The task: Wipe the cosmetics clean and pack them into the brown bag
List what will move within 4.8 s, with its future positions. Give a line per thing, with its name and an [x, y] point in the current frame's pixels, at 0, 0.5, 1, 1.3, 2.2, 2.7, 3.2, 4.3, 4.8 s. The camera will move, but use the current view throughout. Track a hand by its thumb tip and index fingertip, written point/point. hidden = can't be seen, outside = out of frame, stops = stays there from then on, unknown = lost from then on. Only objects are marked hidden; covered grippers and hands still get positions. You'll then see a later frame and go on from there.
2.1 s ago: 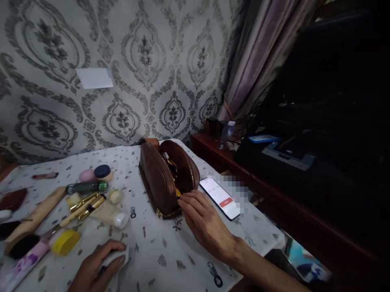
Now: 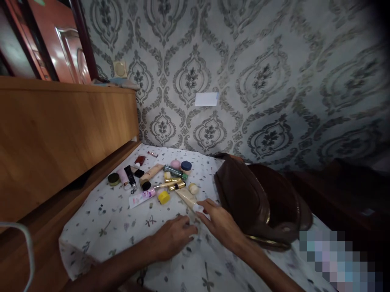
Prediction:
white wipe: hidden [136, 168] [136, 171] [144, 173] [182, 215] [167, 218] [170, 210] [174, 232] [164, 218]
foundation bottle with black cap: [137, 171] [138, 169] [140, 167] [152, 167] [179, 223] [175, 221] [174, 220] [177, 215] [174, 224]
cream tube with white cap: [190, 201] [186, 199] [185, 199] [188, 199] [205, 210] stops
left hand: [190, 237]/[195, 236] [139, 173]/[145, 172] [146, 169]/[145, 165] [158, 170]/[157, 164] [189, 212]/[188, 217] [185, 209]/[179, 213] [185, 204]/[181, 205] [172, 228]/[183, 226] [170, 214]/[170, 211]
right hand: [199, 210]/[197, 208] [189, 207]/[189, 197] [190, 209]/[189, 198] [191, 208]/[190, 196] [174, 229]/[177, 223] [173, 234]/[176, 227] [173, 231]/[174, 225] [173, 235]/[174, 222] [172, 241]/[171, 226]

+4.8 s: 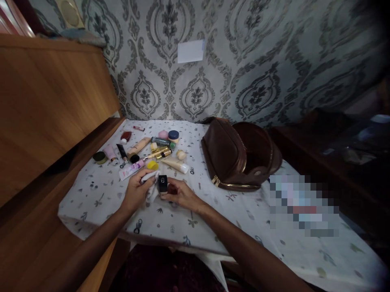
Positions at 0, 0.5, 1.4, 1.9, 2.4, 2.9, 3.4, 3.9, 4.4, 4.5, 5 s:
white wipe: [151, 182] [145, 179] [159, 184] [159, 178] [170, 194] [162, 174] [175, 189] [169, 175] [178, 182] [167, 170] [182, 189]
foundation bottle with black cap: [163, 186] [161, 186] [166, 182] [169, 182] [173, 173] [172, 177] [176, 171] [177, 176] [179, 174] [179, 179] [180, 172]
left hand: [155, 177]/[156, 175] [152, 174]/[152, 172] [156, 179]/[166, 173] [162, 173]/[166, 170] [166, 194]/[178, 192] [164, 170]/[169, 167] [172, 188]/[181, 185] [170, 173]/[175, 170] [174, 180]/[182, 176] [170, 168]/[175, 164] [178, 188]/[187, 185]
right hand: [160, 198]/[159, 187] [161, 196]/[162, 189] [163, 187]/[163, 184] [171, 182]/[165, 173] [175, 174]/[172, 172] [174, 175]/[169, 173] [180, 170]/[179, 168] [178, 170]/[177, 170] [180, 167]/[178, 171] [179, 168]/[177, 170] [182, 166]/[180, 171]

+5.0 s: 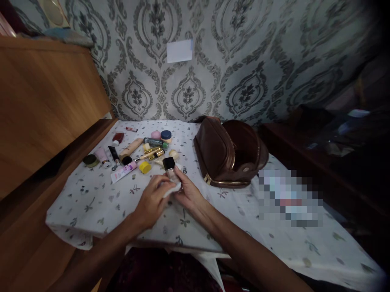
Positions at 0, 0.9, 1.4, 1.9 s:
left hand: [168, 188]/[177, 184] [171, 190]/[178, 187] [178, 197]/[179, 200] [165, 189]/[172, 189]

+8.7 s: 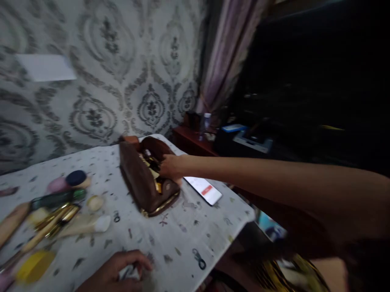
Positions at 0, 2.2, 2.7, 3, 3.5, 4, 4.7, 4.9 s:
white wipe: [129, 273] outside outside outside [43, 282] outside [71, 286] outside
dark red bottle with white cap: hidden outside outside [12, 263] [77, 276] outside outside outside
left hand: [142, 281]/[149, 266] outside unknown

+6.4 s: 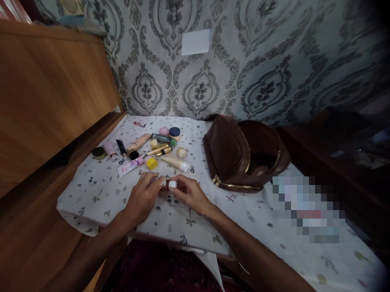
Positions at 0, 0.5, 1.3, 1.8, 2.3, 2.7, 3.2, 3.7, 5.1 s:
white wipe: [161, 183] [147, 185] [159, 189] [163, 184] [142, 192] [145, 199] [159, 187] [139, 201] [148, 200]
dark red bottle with white cap: [166, 185] [161, 184] [165, 188] [166, 189] [157, 192] [159, 191] [163, 193] [156, 195] [156, 195]
left hand: [160, 185]/[165, 179] [145, 187]/[152, 179] [157, 192]/[165, 186] [163, 187]/[171, 182] [144, 190]/[150, 185] [141, 209]/[150, 194] [160, 194]/[169, 184] [139, 203]/[146, 189] [147, 212]/[151, 194]
right hand: [169, 188]/[168, 185] [169, 188]/[170, 182] [169, 189]/[171, 182] [169, 194]/[170, 184] [167, 191]/[168, 184] [168, 187]/[168, 183] [168, 196]/[166, 190] [166, 193]/[167, 185] [160, 191]/[161, 185]

